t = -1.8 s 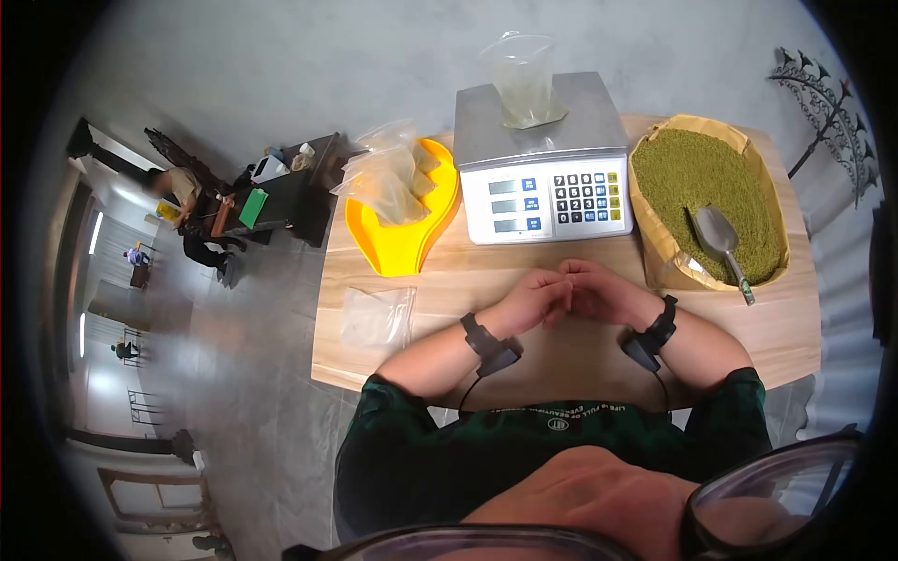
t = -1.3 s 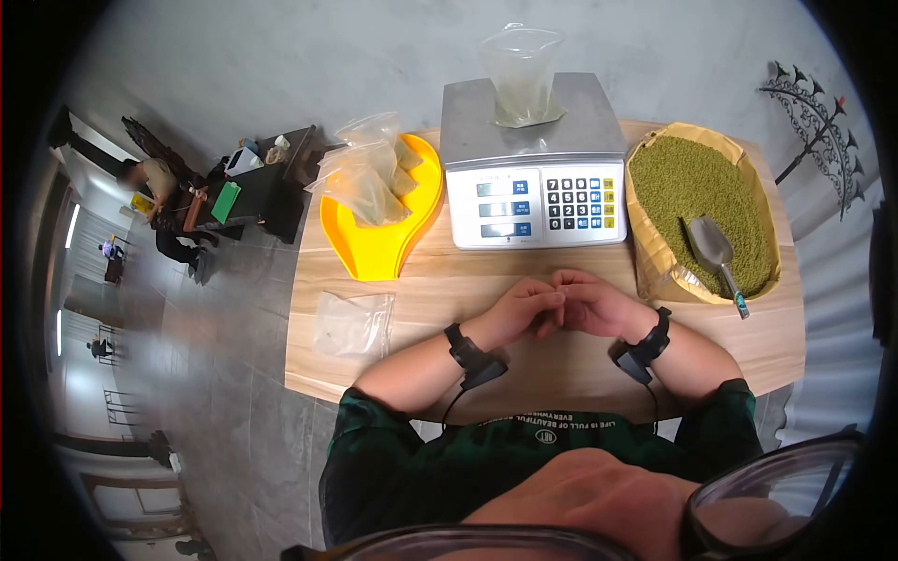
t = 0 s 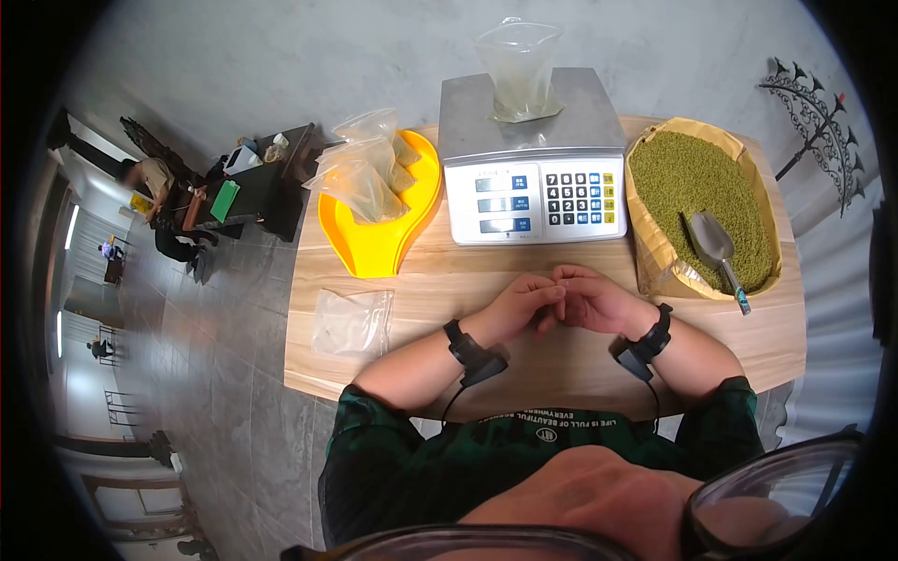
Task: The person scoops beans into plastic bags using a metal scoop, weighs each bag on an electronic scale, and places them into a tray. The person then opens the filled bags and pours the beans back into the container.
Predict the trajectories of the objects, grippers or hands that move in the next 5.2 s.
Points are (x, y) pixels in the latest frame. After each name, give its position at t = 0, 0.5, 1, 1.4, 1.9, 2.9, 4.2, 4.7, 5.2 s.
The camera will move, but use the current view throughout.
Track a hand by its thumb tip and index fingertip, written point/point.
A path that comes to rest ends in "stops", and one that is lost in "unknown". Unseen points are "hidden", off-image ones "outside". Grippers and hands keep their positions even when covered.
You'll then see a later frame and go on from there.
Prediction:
clear plastic zip bag: (519, 73) (519, 73) (519, 73) (519, 73) (512, 78) (347, 223) stops
clear plastic zip bag: (351, 321) (351, 321) (351, 321) (351, 321) (351, 321) (351, 321) (351, 321) (455, 359) (597, 318)
left hand: (560, 286)/(559, 312) (560, 285)/(559, 311) (554, 283)/(554, 308) (501, 172)/(499, 178) (471, 57)/(464, 59) (316, 211)/(324, 203) (354, 299)/(340, 309) (460, 342)/(456, 344) (581, 330)/(573, 317)
right hand: (563, 280)/(560, 284) (563, 279)/(561, 284) (563, 278)/(561, 289) (554, 282)/(564, 292) (557, 287)/(566, 296) (358, 203)/(357, 183) (399, 229)/(392, 204) (507, 377)/(485, 366) (607, 352)/(606, 349)

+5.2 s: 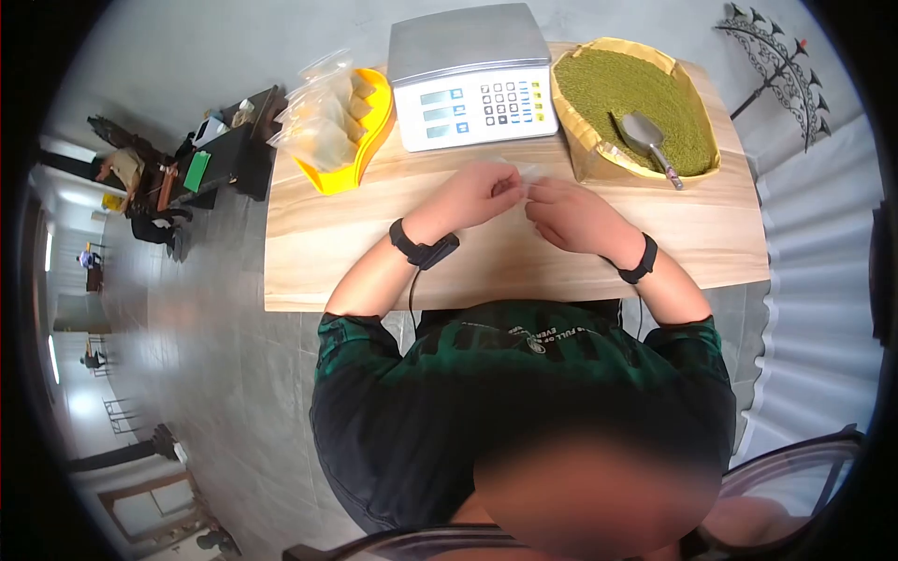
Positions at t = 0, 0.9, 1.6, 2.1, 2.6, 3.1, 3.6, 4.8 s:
clear plastic zip bag: (525, 184) (528, 193) (518, 176) (517, 177) (517, 174) (515, 176) (503, 175) (509, 183)
metal scoop: (645, 137) (645, 137) (670, 133) (663, 112) (676, 112) (690, 117) (584, 186) (664, 123)
left hand: (517, 203)/(509, 194) (527, 227)/(547, 158) (525, 218)/(526, 139) (523, 218)/(525, 140) (524, 213)/(522, 136) (523, 216)/(520, 136) (520, 215)/(518, 133) (517, 218)/(516, 160)
right hand: (544, 222)/(542, 219) (575, 230)/(563, 218) (690, 148)/(699, 149) (671, 124)/(677, 123) (687, 141)/(692, 143) (698, 152)/(699, 158) (626, 213)/(623, 205) (688, 138)/(695, 139)

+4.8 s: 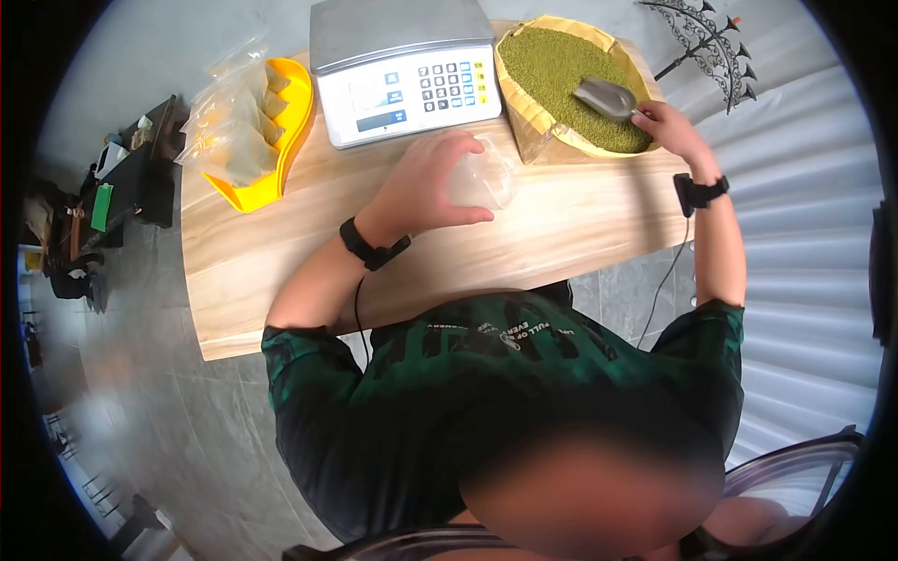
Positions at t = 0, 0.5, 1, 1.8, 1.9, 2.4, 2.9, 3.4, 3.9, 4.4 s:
metal scoop: (609, 101) (587, 86) (639, 81) (534, 183) (529, 181) (526, 177) (619, 127) (602, 107) (641, 88) (542, 176)
right hand: (636, 115)/(639, 116) (603, 104)/(608, 104) (649, 119)/(647, 125) (586, 197)/(582, 188) (582, 194)/(580, 181) (584, 183)/(579, 165) (647, 134)/(649, 136) (625, 131)/(627, 134) (654, 129)/(648, 126) (595, 196)/(590, 184)

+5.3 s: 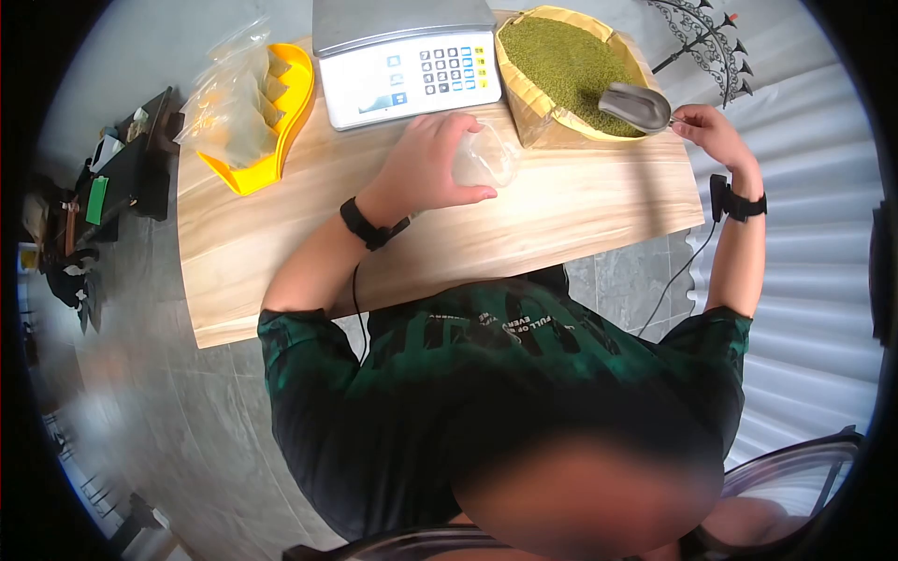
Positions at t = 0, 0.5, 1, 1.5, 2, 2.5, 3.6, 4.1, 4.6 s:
clear plastic zip bag: (484, 158) (485, 154) (484, 152) (482, 152) (480, 150) (469, 153) (472, 150) (451, 157) (462, 154)
metal scoop: (638, 109) (580, 100) (620, 74) (638, 72) (576, 107) (519, 142) (568, 84) (587, 87) (627, 81)
left hand: (486, 189)/(476, 130) (482, 190)/(474, 126) (484, 184)/(472, 124) (484, 187)/(472, 125) (483, 183)/(469, 123) (484, 182)/(471, 121) (476, 175)/(464, 120) stops
right hand: (673, 127)/(671, 125) (600, 110)/(605, 115) (640, 108)/(632, 108) (655, 110)/(646, 107) (618, 139)/(610, 132) (575, 145)/(569, 129) (590, 97)/(593, 93) (610, 107)/(607, 109) (644, 118)/(636, 116)

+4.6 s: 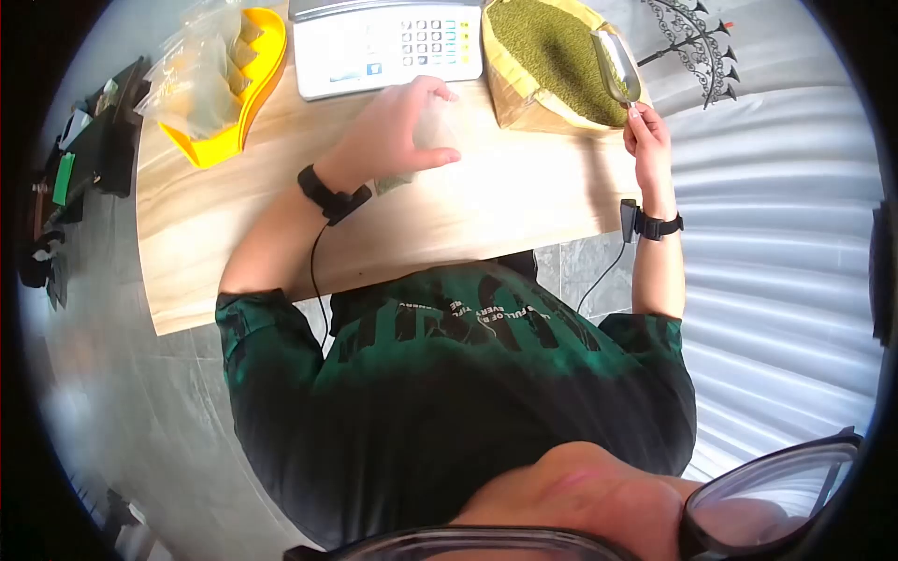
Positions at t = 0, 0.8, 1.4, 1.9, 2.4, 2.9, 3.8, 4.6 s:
clear plastic zip bag: (439, 129) (444, 133) (443, 130) (457, 122) (414, 107) hidden hidden hidden
metal scoop: (617, 70) (523, 125) (512, 118) (582, 88) stops
left hand: (446, 152)/(447, 95) (449, 159)/(450, 99) (453, 161)/(445, 97) (467, 187)/(463, 180) (386, 104)/(383, 86) unknown
right hand: (631, 108)/(622, 106) (573, 150)/(567, 138) (575, 128)/(569, 110) (595, 100)/(607, 89) (446, 49)/(446, 51) unknown

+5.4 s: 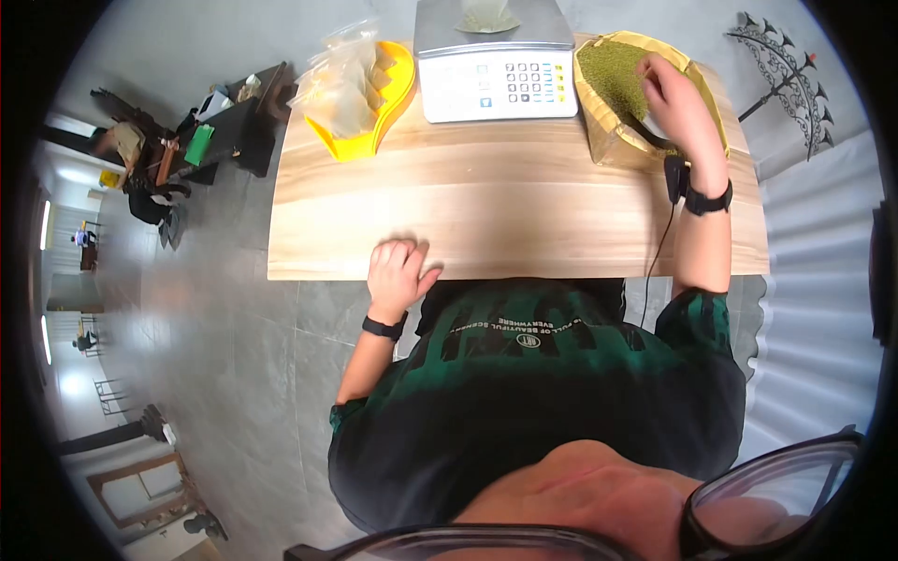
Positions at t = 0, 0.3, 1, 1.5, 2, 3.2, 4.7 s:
clear plastic zip bag: (487, 14) (487, 14) (487, 14) (487, 14) (477, 4) (358, 57) (383, 56)
left hand: (442, 273)/(429, 247) (433, 261)/(424, 243) (429, 261)/(417, 242) (448, 220)/(448, 212) (453, 188)/(462, 191) (449, 174)/(461, 181) (449, 162)/(458, 169)
right hand: (648, 83)/(645, 72) (663, 55)/(658, 37) (550, 222)/(552, 212) (535, 71)/(523, 62) (480, 1)/outside (366, 26)/(356, 36) (484, 151)/(479, 158)

